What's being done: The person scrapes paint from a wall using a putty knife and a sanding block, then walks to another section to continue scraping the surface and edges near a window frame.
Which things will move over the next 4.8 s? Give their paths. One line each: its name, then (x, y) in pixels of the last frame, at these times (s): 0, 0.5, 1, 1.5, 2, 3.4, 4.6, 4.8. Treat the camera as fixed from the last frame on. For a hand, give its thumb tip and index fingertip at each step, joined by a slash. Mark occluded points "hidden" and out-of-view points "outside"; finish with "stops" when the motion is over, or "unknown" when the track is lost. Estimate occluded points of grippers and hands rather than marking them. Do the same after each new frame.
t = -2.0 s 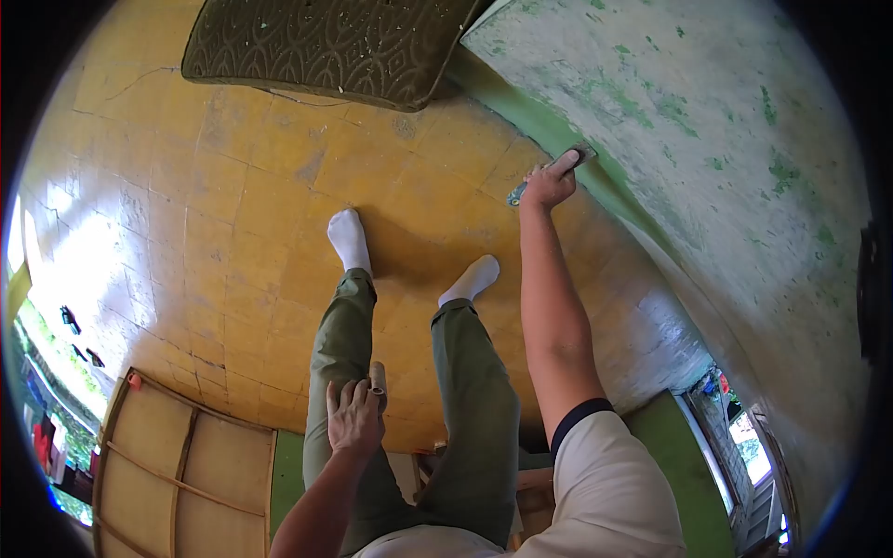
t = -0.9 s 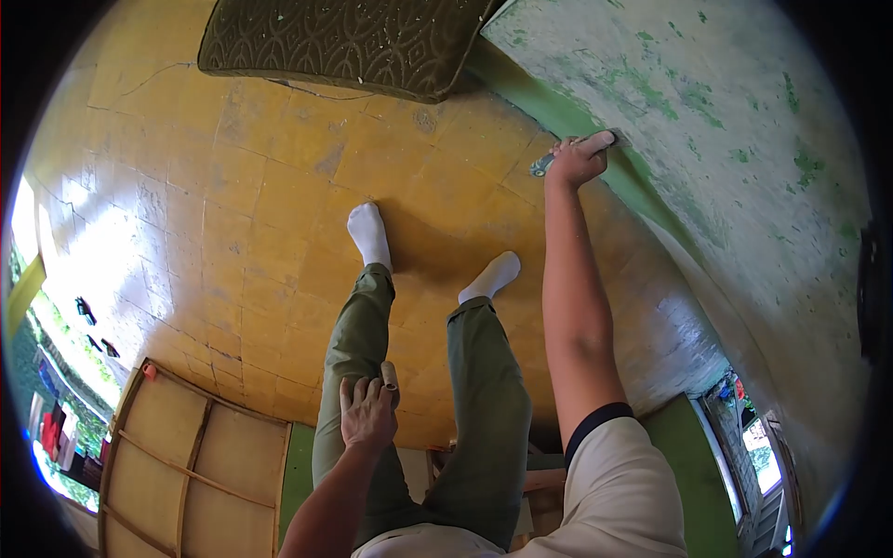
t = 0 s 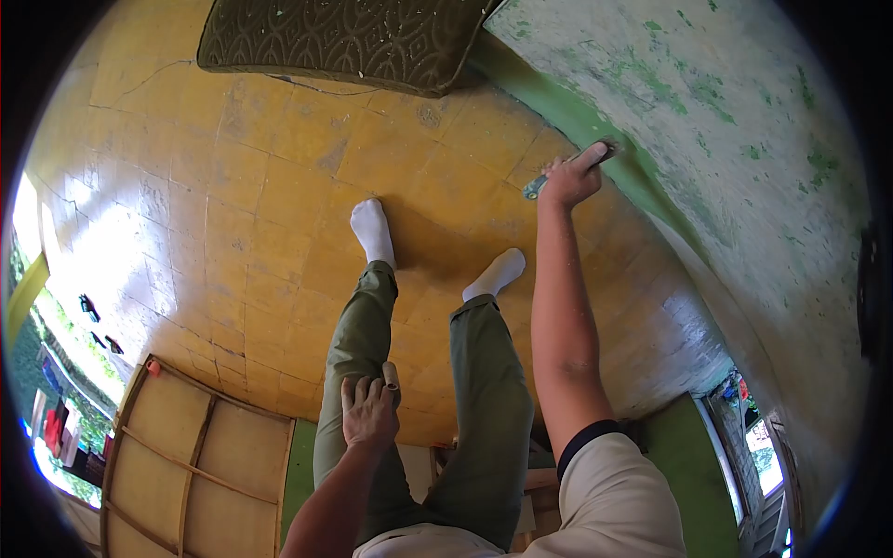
putty knife with green handle: (569, 170) (554, 189) (579, 159) (576, 170) (551, 192) (566, 150) (495, 349) (530, 441)
folded gray sandpaper: (391, 379) (391, 377) (393, 377) (391, 378) (391, 377) (391, 376) (400, 384) (397, 419)
left hand: (388, 405)/(386, 387) (389, 402)/(387, 385) (390, 404)/(388, 383) (388, 404)/(385, 385) (390, 401)/(387, 386) (388, 402)/(386, 384) (399, 409)/(399, 393) (409, 437)/(401, 430)
right hand: (605, 148)/(568, 164) (591, 153)/(560, 173) (612, 138)/(578, 154) (609, 144)/(573, 159) (586, 161)/(557, 181) (596, 125)/(563, 139) (504, 316)/(492, 329) (530, 432)/(526, 422)

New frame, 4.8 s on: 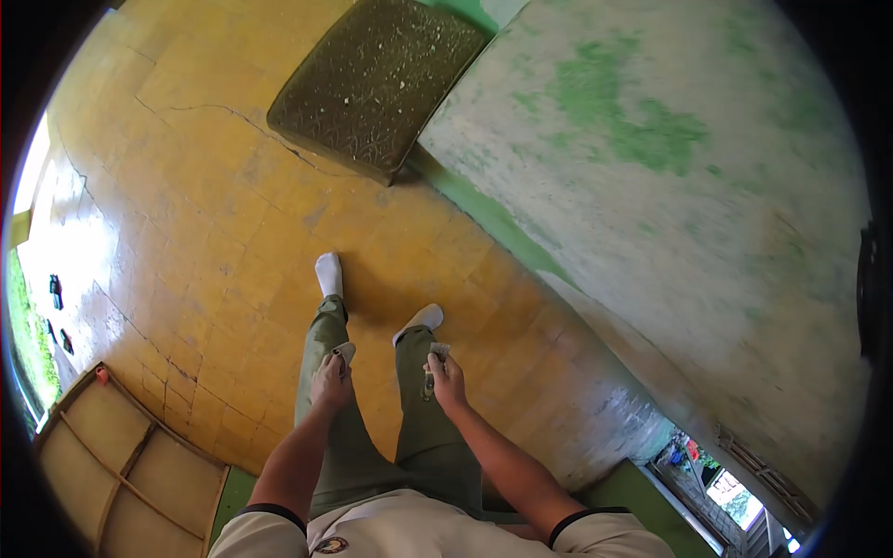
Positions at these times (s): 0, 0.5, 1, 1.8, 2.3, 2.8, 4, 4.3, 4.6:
putty knife with green handle: (434, 370) (448, 461) (375, 525) (428, 481) (417, 433) (395, 321) (429, 223) (435, 216) (443, 206)
folded gray sandpaper: (342, 354) (425, 432) (391, 510) (558, 446) (566, 383) (501, 323) (505, 299) stops
left hand: (348, 371)/(343, 365) (433, 458)/(443, 440) (372, 521)/(393, 516) (434, 469)/(438, 470) (410, 417)/(431, 429) (401, 307)/(408, 335) (449, 207)/(438, 223) (453, 206)/(441, 222) (462, 196)/(448, 211)
right hand: (432, 355)/(431, 358) (452, 459)/(447, 445) (408, 511)/(401, 488) (571, 445)/(568, 430) (555, 385)/(565, 367) (492, 323)/(498, 306) (501, 299)/(504, 291) stops

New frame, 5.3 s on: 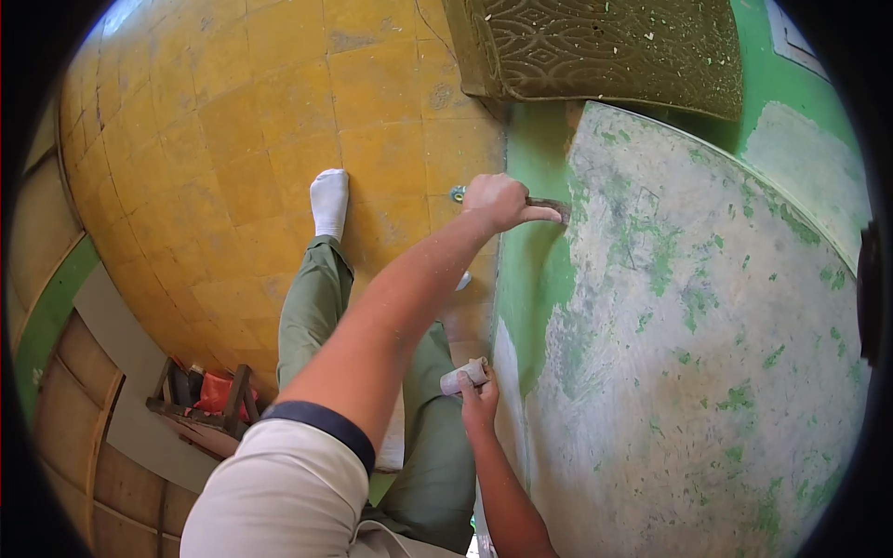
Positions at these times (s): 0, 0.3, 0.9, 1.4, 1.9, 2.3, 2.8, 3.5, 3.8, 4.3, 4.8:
putty knife with green handle: (513, 202) (483, 213) (508, 232) (485, 226) (478, 223) (474, 220) (517, 227) (482, 218) (454, 229) (163, 409) (100, 471)
folded gray sandpaper: (463, 377) (465, 378) (470, 381) (474, 379) (474, 381) (478, 378) (480, 381) (467, 384) (458, 393) (426, 492) outside
left hand: (557, 222)/(508, 211) (530, 236)/(484, 225) (550, 255)/(504, 241) (528, 248)/(485, 236) (524, 245)/(483, 234) (518, 239)/(474, 231) (563, 252)/(517, 236) (530, 239)/(482, 232) (507, 243)/(455, 239) (153, 400)/(173, 401) (85, 474)/(99, 454)
right hand: (463, 373)/(470, 364) (465, 375)/(473, 365) (471, 378)/(479, 369) (475, 377)/(484, 364) (478, 377)/(486, 368) (480, 376)/(489, 362) (478, 378)/(488, 365) (467, 383)/(478, 367) (458, 392)/(467, 378) (406, 501)/(430, 476) outside/(335, 539)

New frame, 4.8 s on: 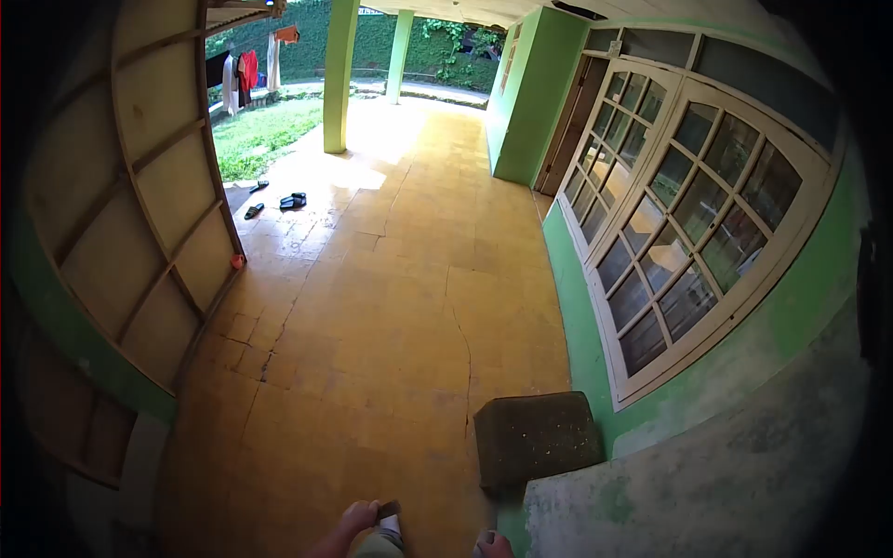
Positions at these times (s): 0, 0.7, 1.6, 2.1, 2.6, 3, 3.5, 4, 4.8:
putty knife with green handle: (374, 515) (470, 495) (548, 490) (546, 500) outside outside hidden hidden hidden
folded gray sandpaper: (487, 538) (501, 499) (566, 498) (555, 494) (549, 557) outside outside outside outside
left hand: (378, 507)/(377, 512) (503, 488)/(501, 490) (568, 490)/(561, 496) (559, 493)/(555, 503) outside outside outside outside unknown
right hand: (483, 534)/(486, 531) (503, 497)/(505, 484) (571, 522)/(577, 528) (537, 502)/(556, 509) outside outside unknown

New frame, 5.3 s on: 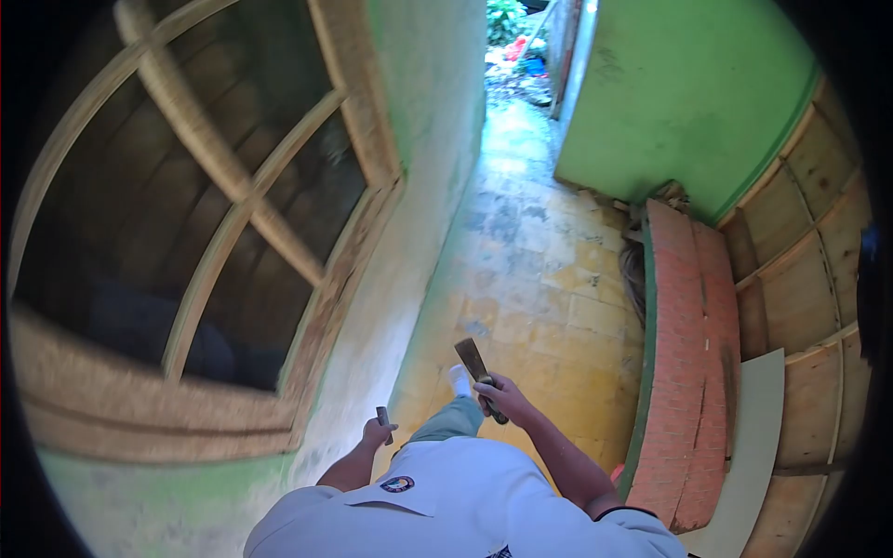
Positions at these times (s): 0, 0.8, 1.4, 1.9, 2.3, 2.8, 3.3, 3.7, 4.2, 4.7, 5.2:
putty knife with green handle: (481, 379) (557, 279) (576, 166) (565, 112) (548, 90) (535, 68) (496, 44) (487, 38) (485, 35) stops
folded gray sandpaper: (384, 424) (453, 270) (477, 236) (479, 159) (485, 110) (479, 52) (456, 28) stops
left hand: (397, 426)/(386, 429) (467, 274)/(455, 281) (490, 235)/(480, 243) (489, 159)/(479, 165) (495, 108)/(490, 116) (487, 53)/(486, 56) (457, 27)/(459, 32) (454, 28)/(457, 32) stops
right hand: (478, 385)/(480, 391) (552, 278)/(550, 283) (571, 164)/(571, 172) (561, 109)/(562, 116) (544, 86)/(540, 89) (530, 64)/(530, 69) (491, 39)/(488, 44) (481, 34)/(483, 39) (477, 32)/(481, 36) stops

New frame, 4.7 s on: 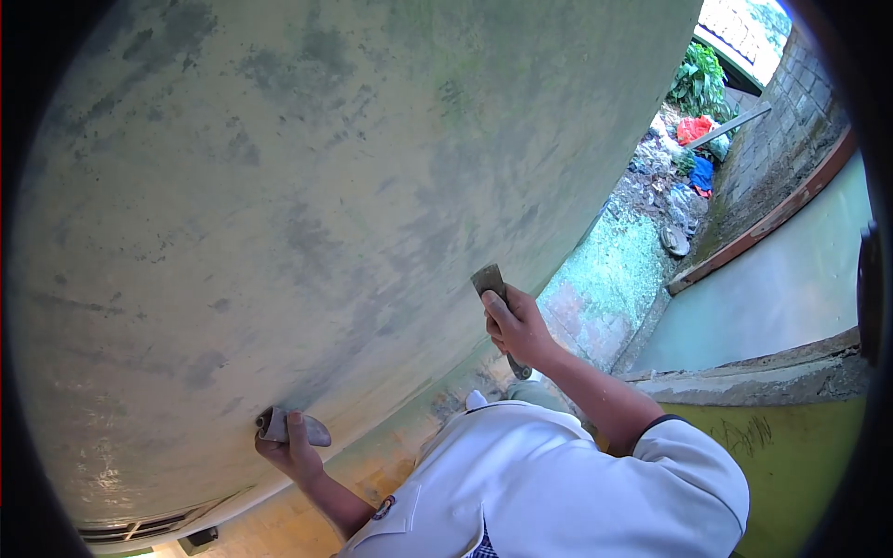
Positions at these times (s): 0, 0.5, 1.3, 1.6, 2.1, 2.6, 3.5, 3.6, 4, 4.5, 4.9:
putty knife with green handle: (502, 318) (513, 318) (510, 312) (509, 310) (504, 300) (515, 310) (515, 317) (524, 334) (521, 331) (515, 327) (530, 321)
right hand: (488, 294)/(493, 314) (496, 299)/(502, 319) (495, 288)/(500, 312) (489, 288)/(497, 308) (484, 288)/(493, 309) (496, 290)/(504, 314) (496, 299)/(505, 323) (503, 315)/(514, 337) (500, 313)/(512, 333) (492, 302)/(504, 321) (505, 294)/(515, 316)

